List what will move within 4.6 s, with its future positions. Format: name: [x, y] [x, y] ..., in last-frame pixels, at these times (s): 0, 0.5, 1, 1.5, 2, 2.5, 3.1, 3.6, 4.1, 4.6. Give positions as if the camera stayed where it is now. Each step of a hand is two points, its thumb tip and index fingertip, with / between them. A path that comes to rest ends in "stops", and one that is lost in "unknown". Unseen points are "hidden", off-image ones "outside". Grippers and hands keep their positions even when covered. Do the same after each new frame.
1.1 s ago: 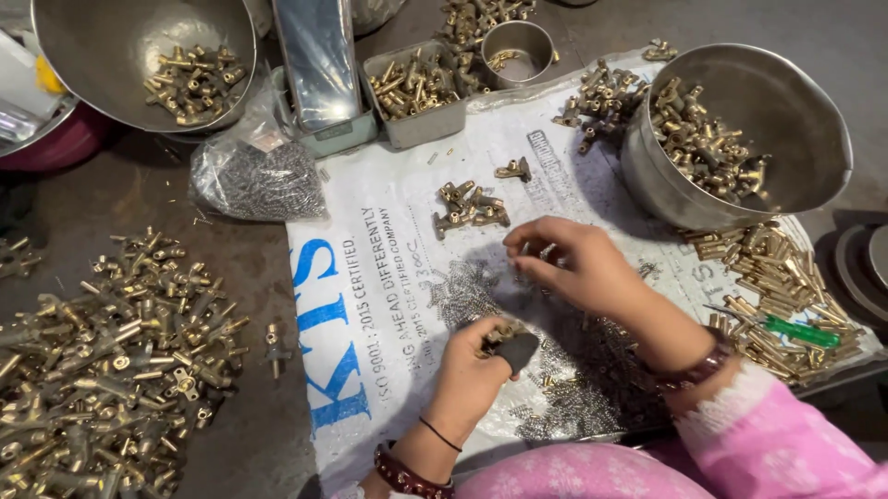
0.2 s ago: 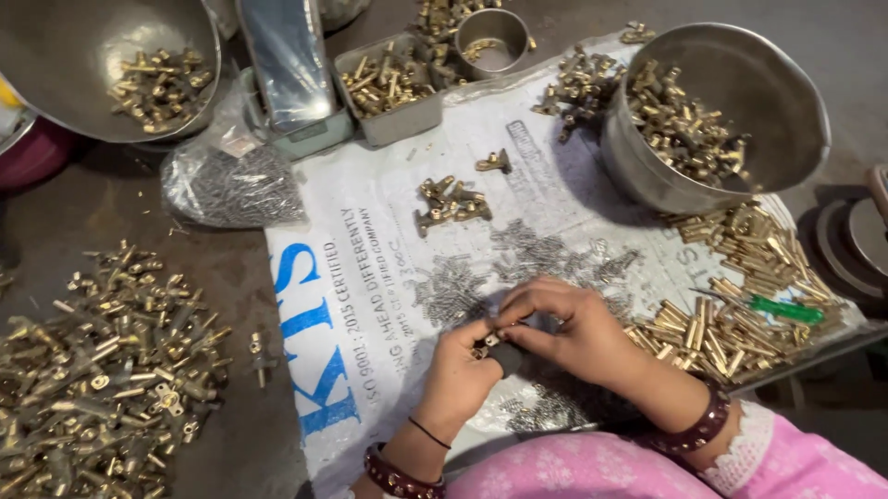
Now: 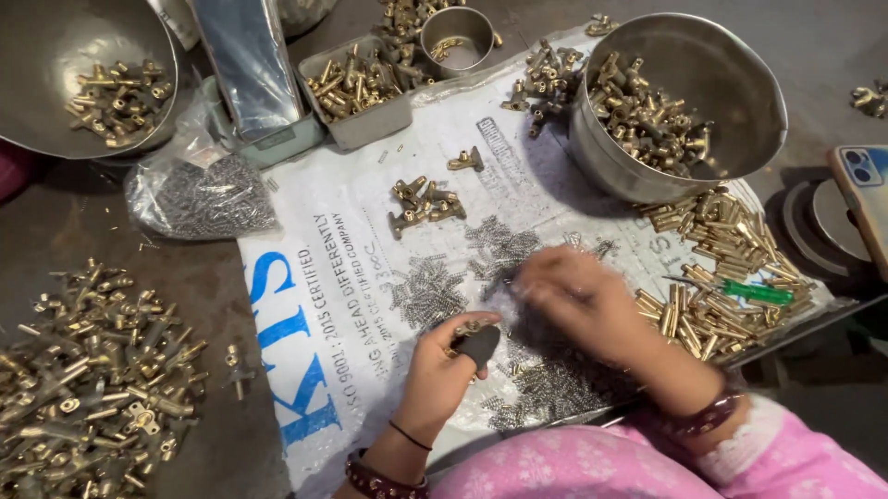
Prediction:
handful of brass fittings: [468, 334] [475, 330] [477, 331] [474, 341] [455, 343] [458, 345] [461, 349] [460, 359] [407, 339] hidden
small brass pin: hidden hidden [506, 303] [484, 324] hidden hidden hidden hidden hidden hidden
left hand: [490, 347]/[499, 322] [485, 350]/[501, 330] [482, 352]/[493, 330] [497, 358]/[500, 334] [448, 304]/[475, 325] [452, 302]/[478, 326] [449, 314]/[474, 319] [456, 301]/[477, 324] [390, 327]/[410, 313] [288, 305]/[276, 262]
right hand: [534, 296]/[529, 286] [667, 231]/[681, 228] [510, 320]/[498, 305] [495, 331]/[481, 320] [509, 337]/[517, 325] [517, 328]/[515, 315] [478, 332]/[477, 317] [480, 345]/[480, 325] [499, 341]/[500, 323] [502, 338]/[502, 326]

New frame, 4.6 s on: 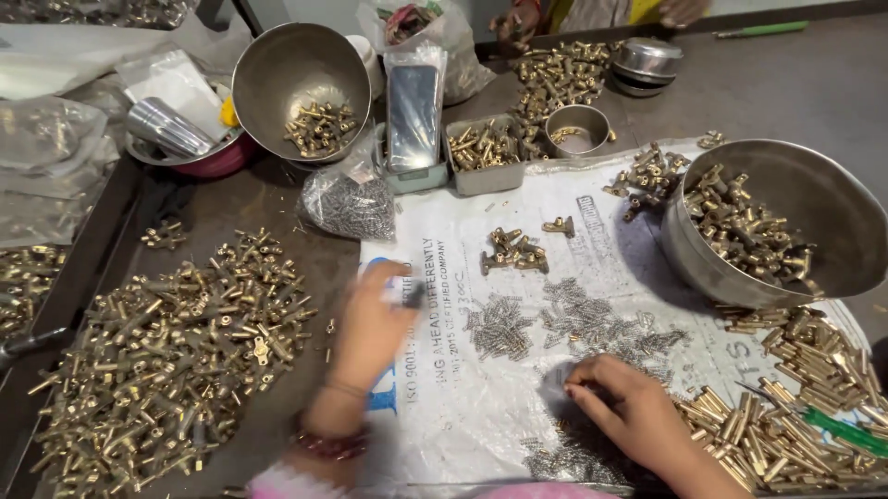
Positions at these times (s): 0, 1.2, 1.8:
small cluster of brass fittings: [513, 252] [556, 268] [544, 279]
left hand: [406, 309]/[407, 274] [536, 268]/[550, 248] [552, 387]/[537, 320]
right hand: [574, 392]/[575, 382] [565, 258]/[547, 245] [586, 375]/[569, 337]

